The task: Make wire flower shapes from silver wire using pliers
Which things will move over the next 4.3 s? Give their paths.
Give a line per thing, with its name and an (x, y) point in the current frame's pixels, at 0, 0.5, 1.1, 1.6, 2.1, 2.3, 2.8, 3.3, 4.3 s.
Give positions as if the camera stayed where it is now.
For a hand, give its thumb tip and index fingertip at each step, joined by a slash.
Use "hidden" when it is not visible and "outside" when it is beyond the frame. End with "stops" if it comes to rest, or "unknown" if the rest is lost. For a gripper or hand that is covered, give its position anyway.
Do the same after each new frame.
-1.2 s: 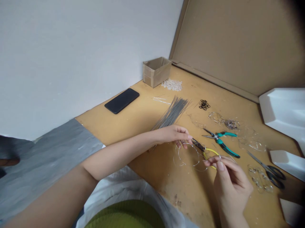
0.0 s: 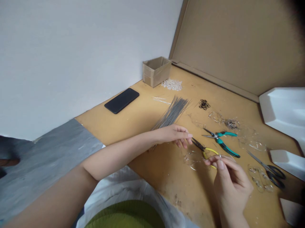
looped silver wire: (194, 158) (197, 158) (198, 158) (198, 156) (198, 155) (198, 155) (193, 152) (193, 155) (189, 157)
left hand: (197, 136)/(191, 143) (193, 159)/(197, 142) (195, 152)/(196, 151) (198, 143)/(194, 152) (199, 144)/(193, 153) (198, 144)/(195, 151) (197, 139)/(193, 146) (194, 141)/(191, 149) (195, 142)/(187, 151)
right hand: (217, 163)/(216, 160) (224, 157)/(222, 154) (232, 153)/(228, 153) (231, 154)/(227, 152) (230, 154)/(226, 152) (230, 154)/(227, 152) (222, 154)/(221, 153) (218, 159)/(217, 156) (201, 157)/(199, 155)

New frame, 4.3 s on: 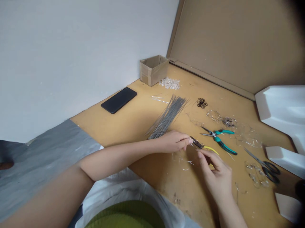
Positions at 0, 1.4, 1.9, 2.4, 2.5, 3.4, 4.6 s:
looped silver wire: (187, 156) (187, 156) (187, 157) (185, 156) (185, 156) (185, 157) (185, 163)
left hand: (193, 141)/(186, 149) (195, 143)/(188, 150) (192, 147)/(190, 150) (189, 147)/(190, 150) (191, 146)/(190, 150) (190, 148)/(189, 151) (191, 153)/(192, 154)

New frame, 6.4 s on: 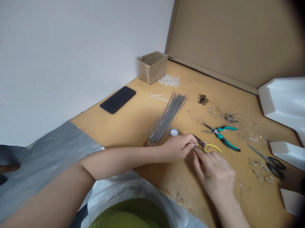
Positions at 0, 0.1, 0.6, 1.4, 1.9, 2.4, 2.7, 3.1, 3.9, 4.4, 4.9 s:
left hand: (193, 145)/(196, 145) (193, 145)/(195, 145) (189, 149)/(191, 148) (189, 151)/(190, 149) (195, 148)/(193, 153) (192, 149)/(192, 148) (189, 150)/(192, 147) (195, 149)/(200, 147) (194, 146)/(195, 144) (194, 145)/(195, 148) (190, 151)/(187, 151)
right hand: (196, 155)/(196, 150) (195, 155)/(196, 150) (195, 156)/(195, 152) (200, 156)/(196, 156) (204, 152)/(200, 152) (202, 156)/(198, 153) (200, 157)/(197, 153) (201, 156)/(198, 151) (207, 149)/(201, 150) (202, 150)/(198, 151) (196, 152)/(194, 156)

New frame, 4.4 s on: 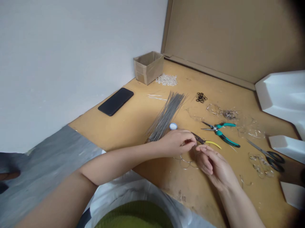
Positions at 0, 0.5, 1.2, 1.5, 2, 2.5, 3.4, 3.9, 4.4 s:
left hand: (193, 143)/(194, 146) (190, 149)/(186, 149) (192, 154)/(189, 152) (191, 152)/(190, 151) (191, 139)/(187, 139) (186, 144)/(185, 145) (193, 145)/(192, 146) (191, 149)/(192, 151) (192, 148)/(193, 150)
right hand: (201, 147)/(197, 149) (196, 150)/(194, 154) (196, 153)/(198, 164) (195, 150)/(196, 159) (199, 147)/(196, 151) (198, 149)/(195, 152) (197, 152)/(193, 149) (198, 152)/(196, 150) (199, 152)/(196, 149)

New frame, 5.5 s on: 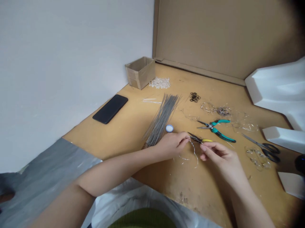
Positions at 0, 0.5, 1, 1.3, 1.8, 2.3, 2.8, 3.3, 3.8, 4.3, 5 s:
looped silver wire: (188, 153) (189, 152) (195, 153) (195, 153) (194, 154) (195, 154) (194, 155) (194, 158) (196, 156) (194, 156) (191, 160)
left hand: (188, 139)/(188, 142) (190, 140)/(190, 143) (191, 142)/(192, 142) (191, 142)/(192, 142) (190, 143)/(191, 143) (191, 143)/(192, 143) (191, 143)/(191, 145) (193, 146)/(192, 149) (193, 143)/(192, 144) (193, 146)/(193, 147) (198, 148)/(195, 149)
right hand: (201, 146)/(201, 146) (204, 147)/(203, 147) (204, 147)/(204, 145) (204, 147)/(203, 146) (205, 146)/(204, 146) (205, 147)/(204, 146) (203, 149)/(204, 147) (205, 148)/(201, 148) (204, 148)/(205, 151) (203, 148)/(204, 150) (204, 148)/(204, 145)

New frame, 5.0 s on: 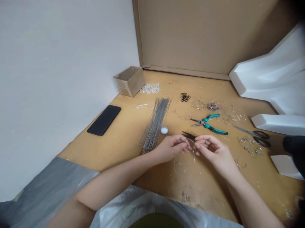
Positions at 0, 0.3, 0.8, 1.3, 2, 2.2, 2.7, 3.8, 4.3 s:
looped silver wire: (186, 158) (185, 159) (184, 164) (182, 159) (183, 162) (183, 162) (183, 161) (182, 154) (182, 155)
left hand: (191, 145)/(189, 147) (192, 147)/(189, 145) (193, 153)/(188, 155) (187, 145)/(185, 148) (189, 146)/(186, 147) (190, 145)/(186, 148) (189, 144)/(186, 146) (183, 135)/(185, 139) (184, 137)/(185, 139)
right hand: (195, 144)/(196, 141) (195, 145)/(196, 145) (190, 149)/(190, 150) (190, 149)/(189, 151) (192, 148)/(191, 150) (192, 148)/(192, 150) (189, 149)/(189, 149) (189, 148)/(187, 141) (191, 147)/(190, 135)

